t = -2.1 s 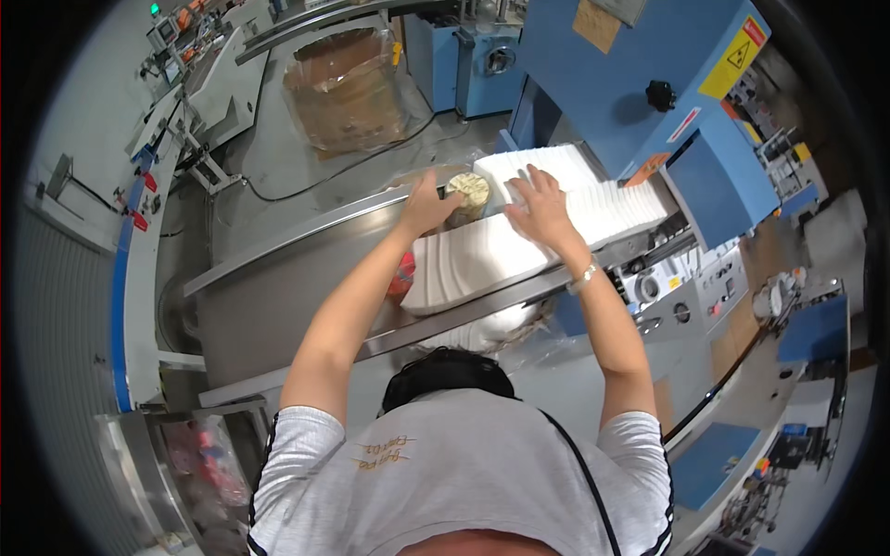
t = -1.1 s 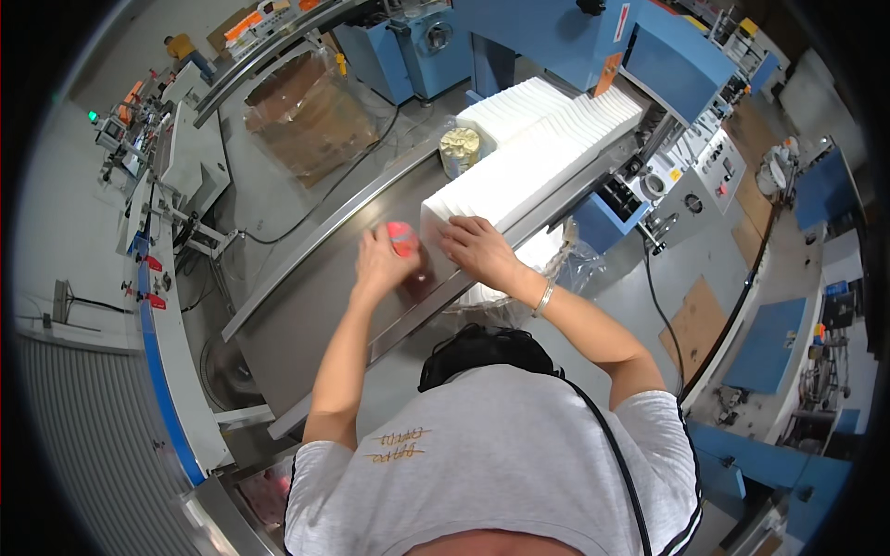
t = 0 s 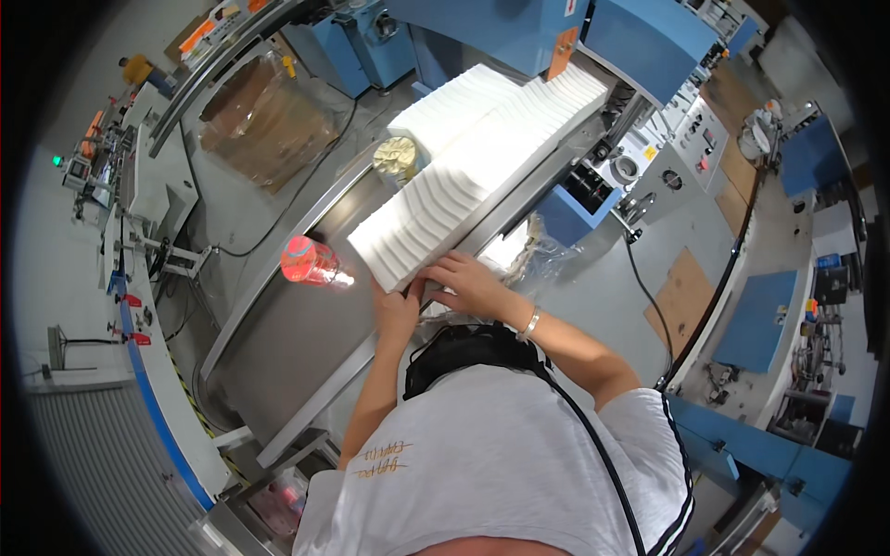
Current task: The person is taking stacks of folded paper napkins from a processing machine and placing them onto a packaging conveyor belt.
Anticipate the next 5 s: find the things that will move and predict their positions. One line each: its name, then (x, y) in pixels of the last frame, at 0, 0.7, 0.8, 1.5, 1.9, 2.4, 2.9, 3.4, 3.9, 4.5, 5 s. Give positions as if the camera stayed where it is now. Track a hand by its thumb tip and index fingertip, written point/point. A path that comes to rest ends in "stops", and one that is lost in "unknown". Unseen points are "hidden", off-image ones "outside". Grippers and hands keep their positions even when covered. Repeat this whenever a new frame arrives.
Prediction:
long stack of folded white napkins: (445, 195) (445, 195) (445, 195) (445, 195) (445, 195) (445, 195) (450, 197) (453, 192) (388, 263) (347, 293) (336, 294)
left hand: (422, 279)/(400, 262) (417, 279)/(389, 271) (415, 280)/(384, 266) (412, 281)/(381, 266) (411, 280)/(382, 267) (412, 280)/(383, 267) (415, 279)/(390, 277) (388, 241)/(372, 240) (333, 331)/(331, 324) (302, 362)/(294, 356) (298, 362)/(290, 357)
right hand: (434, 294)/(424, 274) (556, 159)/(561, 147) (562, 148)/(571, 126) (564, 141)/(563, 122) (564, 141)/(562, 123) (565, 134)/(562, 125) (539, 132)/(557, 129) (535, 131)/(559, 126) (462, 220)/(471, 194) (409, 252)/(411, 220) (398, 236)/(403, 207)

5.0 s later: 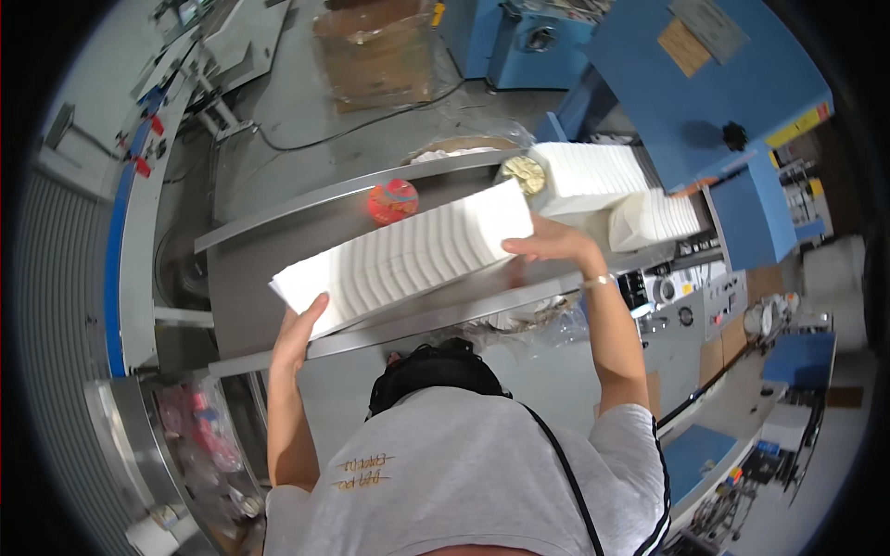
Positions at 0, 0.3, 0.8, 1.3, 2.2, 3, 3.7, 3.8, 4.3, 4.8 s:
red cylindrical can: (394, 203) (394, 203) (497, 158) (569, 227) (591, 221) (605, 226) (605, 226) (605, 226) (605, 226) hidden
long stack of folded white napkins: (406, 256) (403, 257) (408, 248) (412, 245) (416, 242) (416, 251) (370, 276) (363, 277) (344, 278) (201, 330)
left hand: (325, 296)/(306, 282) (326, 293)/(300, 275) (320, 292)/(294, 271) (309, 290)/(295, 271) (312, 288)/(296, 272) (318, 286)/(300, 270) (262, 275)/(271, 273) (281, 277)/(281, 272) (297, 280)/(299, 271) (190, 342)/(187, 324)
right hand: (505, 245)/(506, 218) (399, 205)/(420, 180) (482, 173)/(521, 124) (557, 231)/(581, 208) (577, 220)/(615, 207) (520, 188)/(529, 187) (498, 227)/(487, 239) (477, 231)/(469, 243) (420, 270)/(430, 241) (287, 261)/(297, 214)

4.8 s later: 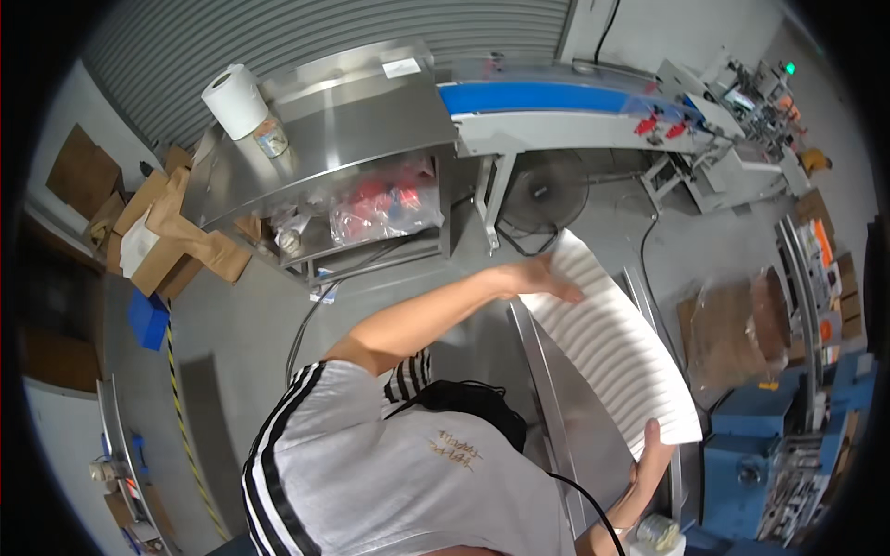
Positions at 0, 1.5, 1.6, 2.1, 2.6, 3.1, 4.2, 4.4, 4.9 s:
long stack of folded white napkins: (615, 347) (361, 92) (359, 93) (349, 81) (372, 63) (367, 69) stops
small white napkin bundle: hidden hidden hidden hidden hidden (432, 89) (502, 82) (528, 69) (528, 69)
small white napkin bundle: hidden hidden hidden hidden hidden hidden hidden (432, 89) (490, 99)
left hand: (579, 299)/(581, 277) (419, 117)/(426, 152) (429, 116)/(433, 147) (437, 114)/(440, 135) (449, 117)/(439, 97) (422, 124)/(424, 108) (412, 125)/(416, 110) (414, 126)/(418, 113) (406, 124)/(409, 110)
right hand: (651, 420)/(671, 403) (310, 111)/(312, 106) (307, 118)/(308, 115) (359, 76)/(350, 71) (436, 126)/(429, 115) (438, 123)/(433, 106) (500, 95)/(509, 82) (447, 120)/(437, 107) (497, 98)/(506, 96)

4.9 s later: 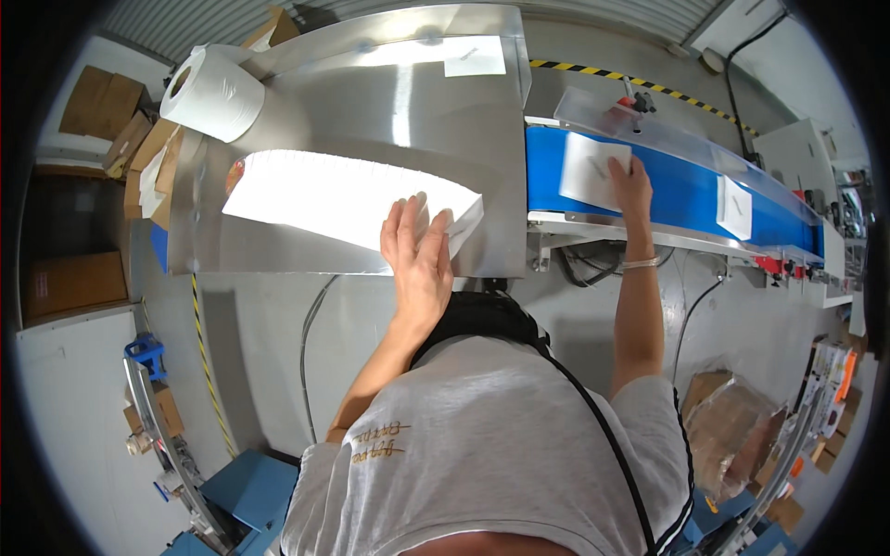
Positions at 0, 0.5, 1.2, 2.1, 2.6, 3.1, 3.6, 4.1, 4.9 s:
small white napkin bundle: (594, 171) (691, 190) (691, 190) (691, 190) hidden hidden hidden hidden hidden
small white napkin bundle: hidden (502, 204) (779, 225) (779, 225) (779, 225) (779, 225) hidden hidden hidden
small white napkin bundle: hidden hidden (443, 195) (775, 231) (775, 231) (775, 231) (775, 231) (775, 231) hidden
small white napkin bundle: hidden hidden hidden (461, 214) (637, 180) (701, 196) stops
small white napkin bundle: hidden hidden hidden hidden hidden (421, 213) (600, 174) (776, 217) (776, 217)
small white napkin bundle: hidden hidden hidden hidden hidden hidden hidden (412, 221) (762, 199)
left hand: (439, 241)/(448, 219) (432, 237)/(435, 208) (432, 238)/(438, 215) (415, 232)/(419, 206) (406, 227)/(410, 203) (417, 230)/(419, 211) (395, 225)/(399, 202) (398, 216)/(391, 190) (394, 220)/(399, 200)
right hand: (605, 163)/(619, 157) (513, 200)/(514, 188) (473, 223)/(463, 193) (480, 207)/(478, 185) (590, 164)/(610, 144) (459, 220)/(451, 192) (612, 160)/(632, 154) (463, 198)/(463, 179) (434, 211)/(422, 173)

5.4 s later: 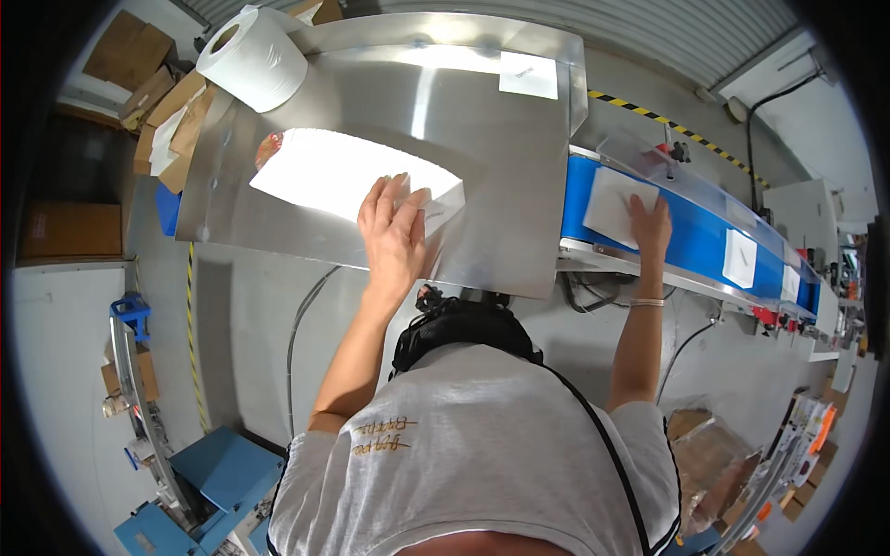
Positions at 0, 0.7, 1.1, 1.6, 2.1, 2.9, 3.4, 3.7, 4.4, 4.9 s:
small white napkin bundle: (619, 207) (716, 236) (716, 236) (716, 236) (716, 236) (716, 236) hidden hidden hidden hidden
small white napkin bundle: hidden (508, 200) (742, 235) (742, 235) (742, 235) (742, 235) (742, 235) (742, 235) hidden hidden
small white napkin bundle: hidden hidden (371, 176) (526, 189) (777, 260) stops
small white napkin bundle: hidden hidden hidden hidden (398, 181) (740, 223) stops
small white napkin bundle: hidden hidden hidden hidden hidden (311, 159) (533, 192) (622, 203) (666, 201) (666, 201)
small white napkin bundle: hidden hidden hidden hidden hidden hidden hidden hidden (522, 187) (719, 230)
left hand: (414, 217)/(422, 195) (407, 210)/(408, 184) (406, 214)/(417, 195) (396, 204)/(401, 181) (401, 208)/(414, 192) (381, 200)/(393, 185) (374, 197)/(378, 172) (373, 196)/(382, 173) (358, 190)/(361, 166) (364, 194)/(374, 177)
right hand: (631, 200)/(652, 196) (557, 192)/(556, 192) (539, 206)/(547, 172) (568, 189)/(570, 191) (454, 211)/(450, 177) (477, 201)/(478, 168) (576, 185)/(579, 197) (603, 186)/(626, 170) (561, 181)/(565, 185) (459, 189)/(458, 154)

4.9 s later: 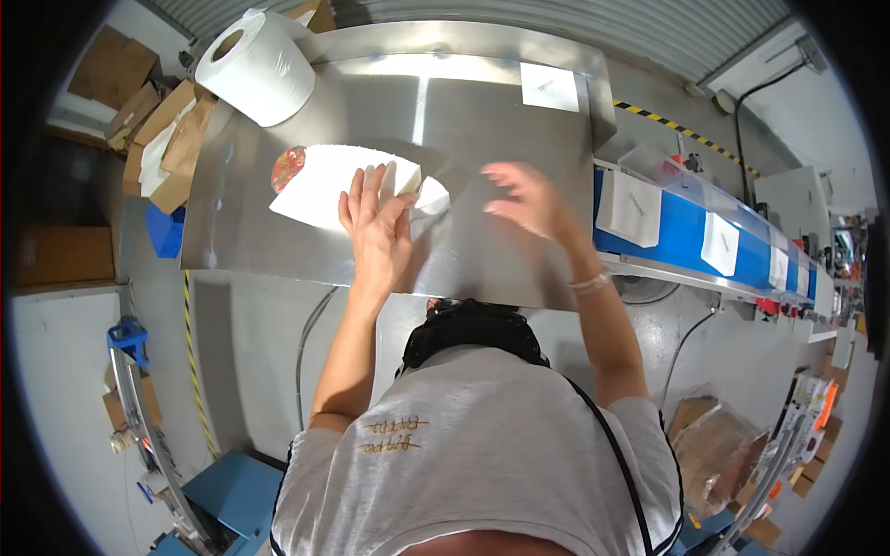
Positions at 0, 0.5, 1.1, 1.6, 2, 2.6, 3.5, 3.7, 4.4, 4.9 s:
small white napkin bundle: (431, 199) (537, 207) (783, 262) (783, 262) (783, 262) (783, 262) (783, 262) (783, 262) hidden hidden
small white napkin bundle: hidden hidden (401, 194) (518, 211) (638, 215) (765, 259) (765, 259) (765, 259) (765, 259) hidden
small white napkin bundle: hidden hidden hidden hidden (387, 186) (493, 202) (694, 226) stops
small white napkin bundle: hidden hidden hidden hidden hidden hidden (401, 193) (528, 194) (695, 231) (695, 231)
small white napkin bundle: hidden hidden hidden hidden hidden hidden hidden hidden (383, 182) (608, 198)
left hand: (400, 213)/(411, 196) (379, 204)/(382, 178) (382, 207)/(395, 192) (370, 201)/(371, 177) (375, 200)/(383, 180) (356, 196)/(354, 171) (358, 191)/(347, 162) (343, 192)/(344, 169) (357, 195)/(358, 171) (332, 188)/(336, 169)
right hand: (495, 206)/(493, 170) (534, 194)/(537, 196) (469, 203)/(466, 169) (547, 191)/(551, 199) (618, 190)/(644, 178) (524, 187)/(521, 184) (437, 187)/(440, 172) (561, 183)/(560, 179) (392, 192)/(382, 165) (621, 188)/(622, 187)

